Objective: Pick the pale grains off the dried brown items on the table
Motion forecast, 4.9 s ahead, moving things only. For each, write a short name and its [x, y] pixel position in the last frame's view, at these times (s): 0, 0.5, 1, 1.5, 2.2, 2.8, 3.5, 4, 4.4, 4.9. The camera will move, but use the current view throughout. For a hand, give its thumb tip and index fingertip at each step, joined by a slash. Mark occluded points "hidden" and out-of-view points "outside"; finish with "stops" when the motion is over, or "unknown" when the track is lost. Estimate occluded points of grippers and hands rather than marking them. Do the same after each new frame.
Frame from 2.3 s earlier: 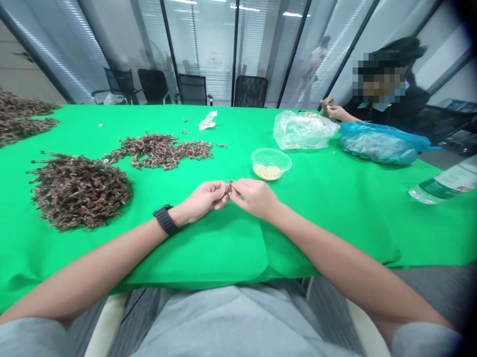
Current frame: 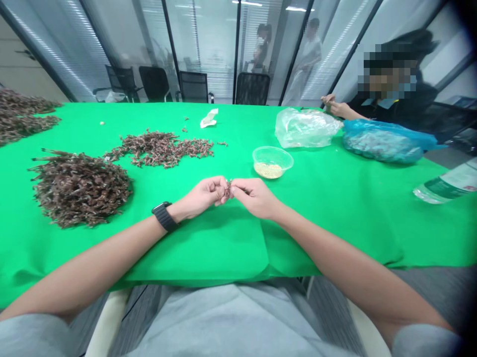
dried brown sprig: [228, 188] [228, 188] [228, 189] [227, 190] [227, 189] [228, 190] [224, 181] [221, 172] [36, 150] [25, 186]
left hand: [231, 190]/[225, 194] [231, 189]/[226, 193] [233, 191]/[224, 196] [234, 195]/[224, 196] [233, 195]/[224, 196] [232, 191]/[224, 195] [228, 179]/[223, 184] [220, 178]/[225, 172] [46, 161]/[37, 143] outside/[22, 187]
right hand: [230, 190]/[231, 202] [230, 189]/[233, 202] [230, 190]/[235, 203] [230, 190]/[237, 203] [231, 191]/[235, 203] [231, 191]/[235, 203] [236, 187]/[237, 186] [236, 186]/[236, 187] stops

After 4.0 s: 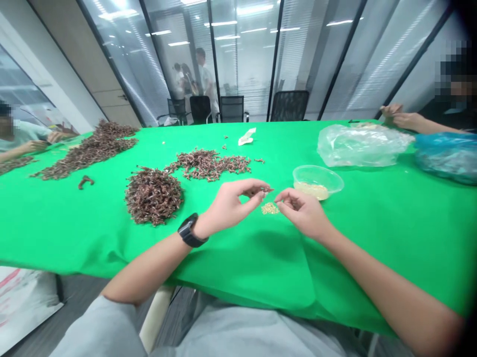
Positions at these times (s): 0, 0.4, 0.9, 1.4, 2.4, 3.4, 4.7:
dried brown sprig: [265, 190] [142, 168] [125, 189] hidden hidden hidden hidden
dried brown sprig: hidden hidden hidden hidden [131, 183] [134, 168] [268, 197]
left hand: [265, 197]/[269, 191] [146, 176]/[143, 163] [115, 188]/[123, 190] [124, 184]/[126, 185] [135, 181]/[124, 179] [135, 163]/[134, 169] [275, 197]/[271, 197]
right hand: [277, 204]/[276, 205] [274, 206]/[277, 208] [273, 207]/[277, 209] [271, 209]/[275, 211] [270, 212]/[273, 214] [272, 210]/[271, 212] [280, 204]/[277, 207]

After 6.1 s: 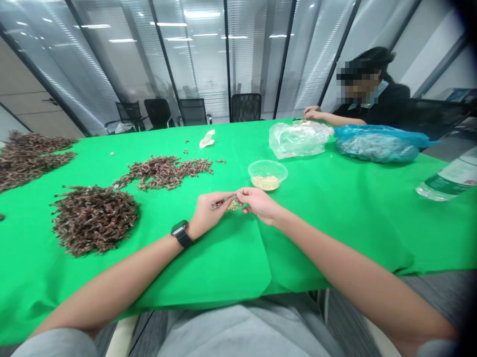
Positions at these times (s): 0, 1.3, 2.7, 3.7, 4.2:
left hand: [234, 200]/[237, 195] [236, 200]/[236, 199] [239, 204]/[235, 215] [238, 204]/[238, 213] [238, 206]/[238, 201]

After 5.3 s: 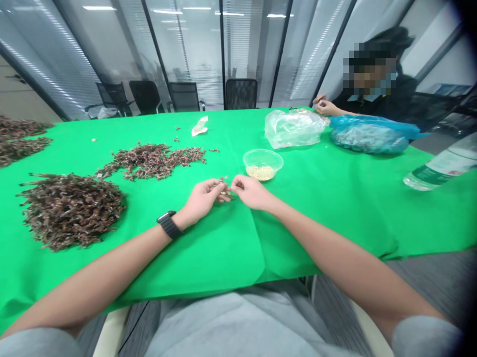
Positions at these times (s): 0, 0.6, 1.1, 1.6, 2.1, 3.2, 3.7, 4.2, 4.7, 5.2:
left hand: [229, 184]/[228, 188] [228, 182]/[226, 185] [228, 184]/[227, 186] [230, 189]/[232, 189] [229, 186]/[232, 187] [230, 186]/[232, 187] [229, 187]/[232, 189] [229, 195]/[230, 185] [231, 190]/[232, 192] [232, 190]/[232, 192]

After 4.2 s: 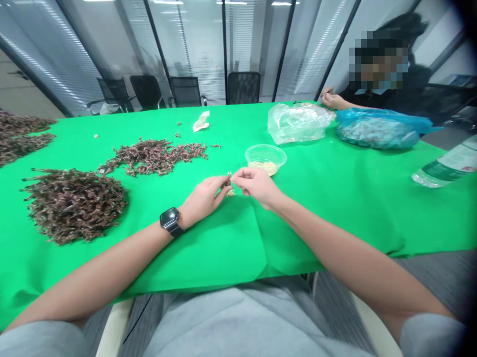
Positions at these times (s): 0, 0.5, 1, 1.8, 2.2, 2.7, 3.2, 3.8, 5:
left hand: [231, 191]/[232, 181] [233, 186]/[233, 188] [233, 185]/[233, 188] [231, 188]/[232, 183] [232, 185]/[234, 188] [231, 181]/[232, 186] [231, 190]/[231, 184] [231, 184]/[231, 185] [231, 186]/[230, 185]

